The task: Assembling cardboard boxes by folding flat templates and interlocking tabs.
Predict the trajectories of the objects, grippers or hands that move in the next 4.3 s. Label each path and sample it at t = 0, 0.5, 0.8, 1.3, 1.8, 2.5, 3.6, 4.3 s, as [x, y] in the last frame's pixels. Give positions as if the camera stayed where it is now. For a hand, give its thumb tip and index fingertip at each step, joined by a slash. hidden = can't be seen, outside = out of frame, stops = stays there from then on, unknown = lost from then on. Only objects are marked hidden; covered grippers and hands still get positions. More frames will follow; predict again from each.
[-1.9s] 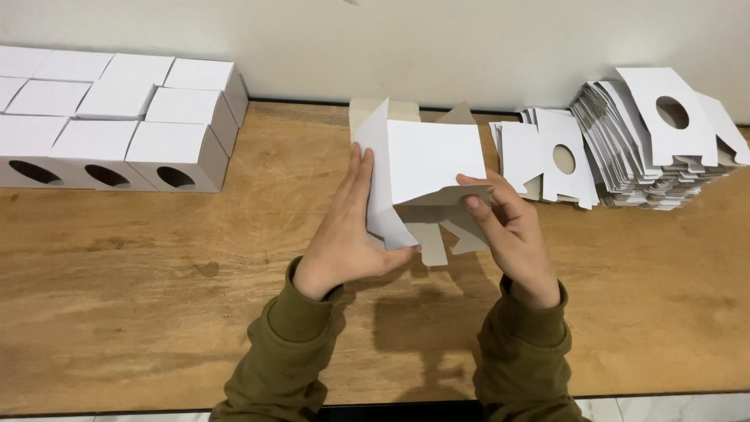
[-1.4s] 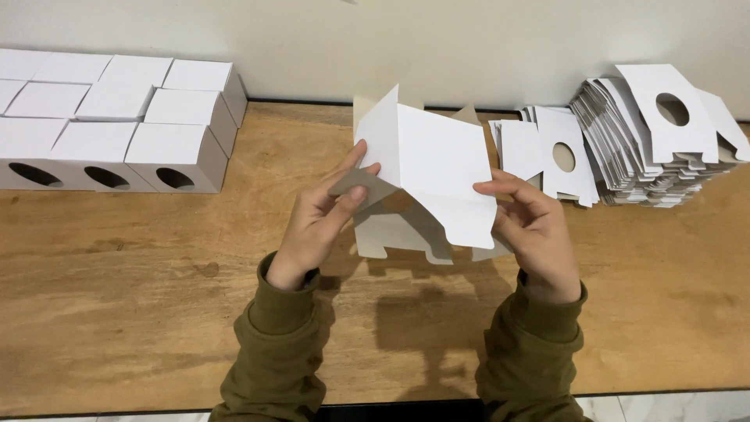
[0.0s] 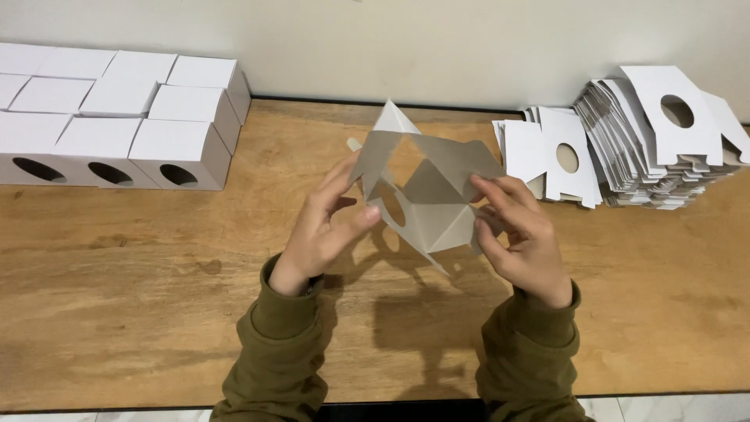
white cardboard box with oval window: [420, 188] [426, 182] [406, 167] [400, 157] [421, 180] [427, 169] [405, 201] [409, 208]
left hand: [385, 210]/[382, 150] [387, 189]/[376, 157] [364, 178]/[347, 148] [363, 181]/[342, 146] [380, 189]/[368, 157] [375, 166]/[377, 176] [422, 227]/[389, 174] [398, 201]/[378, 169]
right hand: [477, 219]/[477, 175] [491, 219]/[490, 173] [457, 196]/[452, 204] [410, 197]/[431, 219] [437, 220]/[479, 189] [462, 187]/[479, 152] [457, 211]/[481, 174] [448, 211]/[444, 217]

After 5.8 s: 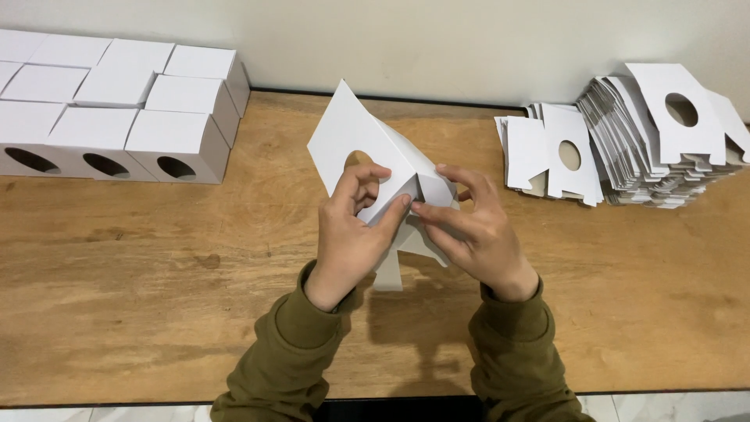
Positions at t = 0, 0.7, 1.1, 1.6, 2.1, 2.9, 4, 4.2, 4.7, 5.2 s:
white cardboard box with oval window: [393, 182] [400, 183] [407, 189] [411, 198] [419, 202] [429, 200] [405, 195] [393, 175] [406, 168] [413, 167]
left hand: [404, 200]/[388, 175] [404, 201]/[386, 177] [410, 209]/[394, 183] [414, 211]/[400, 185] [416, 203]/[398, 176] [430, 210]/[412, 182] [396, 210]/[391, 194] [386, 191]/[390, 180] [371, 176]/[370, 160] [392, 195]/[373, 169]
right hand: [424, 217]/[415, 211] [428, 212]/[424, 212] [433, 217]/[427, 215] [430, 221]/[436, 193] [447, 207]/[460, 172] [462, 202]/[470, 182] [480, 182]/[473, 184] [466, 213]/[439, 213] [455, 202]/[433, 209] [448, 229]/[441, 220]

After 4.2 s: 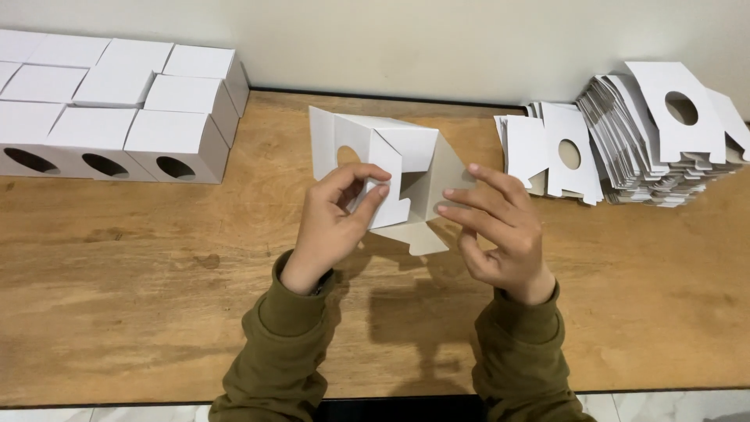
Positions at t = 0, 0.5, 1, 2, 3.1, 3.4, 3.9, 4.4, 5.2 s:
white cardboard box with oval window: [393, 173] [405, 167] [412, 166] [422, 174] [411, 167] [412, 164] [422, 172] [425, 176] [431, 183]
left hand: [385, 190]/[389, 179] [370, 175]/[369, 159] [391, 193]/[373, 168] [415, 208]/[397, 184] [416, 212]/[400, 185] [416, 214]/[400, 187] [417, 216]/[401, 184] [420, 210]/[396, 173] [425, 221]/[405, 181]
right hand: [465, 211]/[438, 212] [455, 201]/[432, 207] [447, 227]/[440, 219] [457, 196]/[481, 224] [454, 196]/[468, 211] [452, 195]/[468, 207] [459, 199]/[513, 166] [475, 202]/[529, 177] [475, 222]/[497, 175]

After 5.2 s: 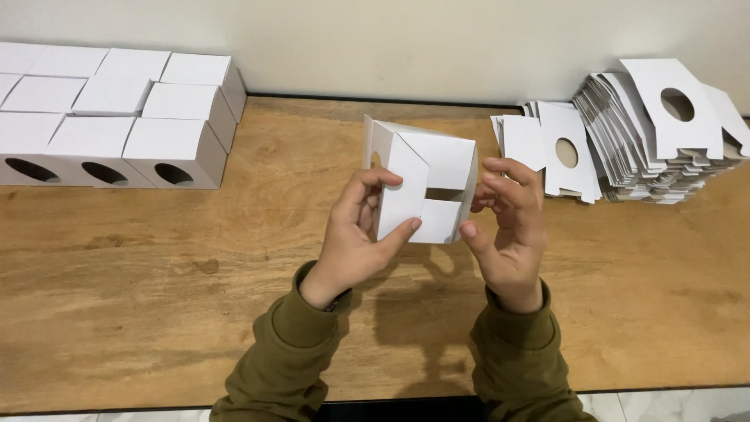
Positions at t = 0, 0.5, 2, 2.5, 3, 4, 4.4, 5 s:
left hand: [417, 222]/[396, 183] [407, 207]/[399, 191] [418, 216]/[408, 199] [416, 218]/[408, 198] [415, 214]/[407, 192] [415, 211]/[407, 188] [418, 210]/[410, 187] [403, 208]/[393, 179]
right hand: [465, 221]/[486, 174] [460, 216]/[460, 184] [444, 216]/[468, 192] [442, 215]/[466, 197] [440, 217]/[455, 196] [438, 235]/[455, 193] [434, 228]/[455, 189] [469, 211]/[471, 164]

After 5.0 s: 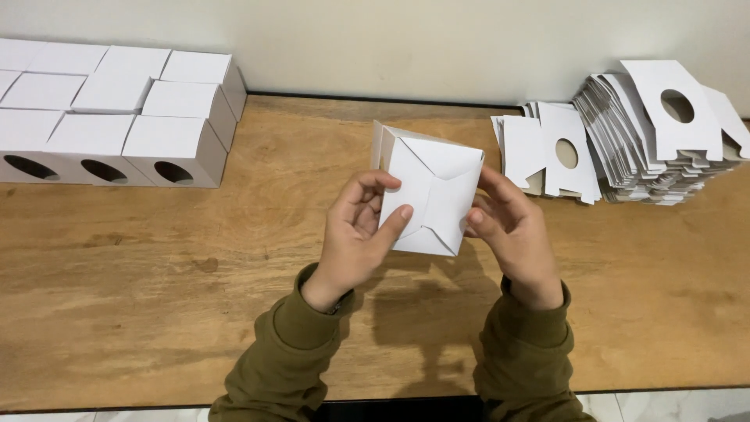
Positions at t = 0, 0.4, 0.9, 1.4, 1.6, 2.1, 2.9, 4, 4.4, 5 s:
white cardboard box with oval window: [428, 190] [430, 184] [439, 167] [437, 133] [434, 130] [461, 151] [445, 198] [437, 217] [438, 225] [437, 237]
left hand: [405, 208]/[394, 178] [417, 212]/[396, 149] [411, 212]/[395, 159] [401, 200]/[378, 168] [420, 233]/[367, 159] [408, 231]/[385, 157] [394, 272]/[375, 193] [398, 274]/[393, 233] [396, 283]/[391, 249] [391, 297]/[386, 235]
right hand: [470, 211]/[472, 164] [453, 207]/[466, 163] [457, 204]/[480, 162] [444, 206]/[460, 179] [427, 220]/[431, 200] [500, 228]/[603, 196] [466, 271]/[497, 205] [467, 289]/[477, 226] [458, 298]/[478, 241] [463, 315]/[486, 225]

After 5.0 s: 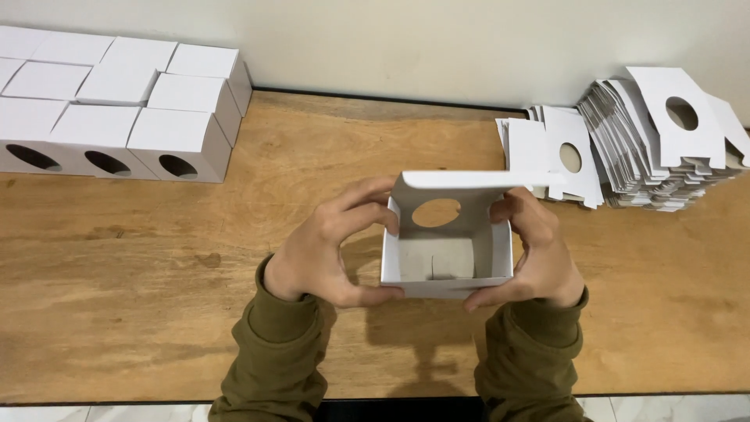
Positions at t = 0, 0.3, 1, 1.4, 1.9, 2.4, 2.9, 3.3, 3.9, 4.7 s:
white cardboard box with oval window: [446, 237] [444, 230] [444, 191] [428, 195] [448, 201] [437, 207] [446, 216] [444, 214] [441, 226] [439, 221]
left hand: [401, 296]/[397, 234] [399, 269]/[396, 215] [410, 262]/[407, 162] [385, 215]/[385, 161] [377, 243]/[403, 181] [396, 214]/[387, 149] [407, 266]/[420, 225] [404, 259]/[406, 210] [401, 261]/[403, 200] [395, 259]/[394, 176]
right hand: [470, 316]/[494, 226] [461, 288]/[483, 185] [501, 196]/[511, 181] [475, 221]/[498, 190] [499, 212]/[538, 173] [478, 223]/[505, 176] [496, 213]/[529, 174] [484, 218]/[520, 180] [527, 236]/[503, 205] [484, 259]/[482, 245]

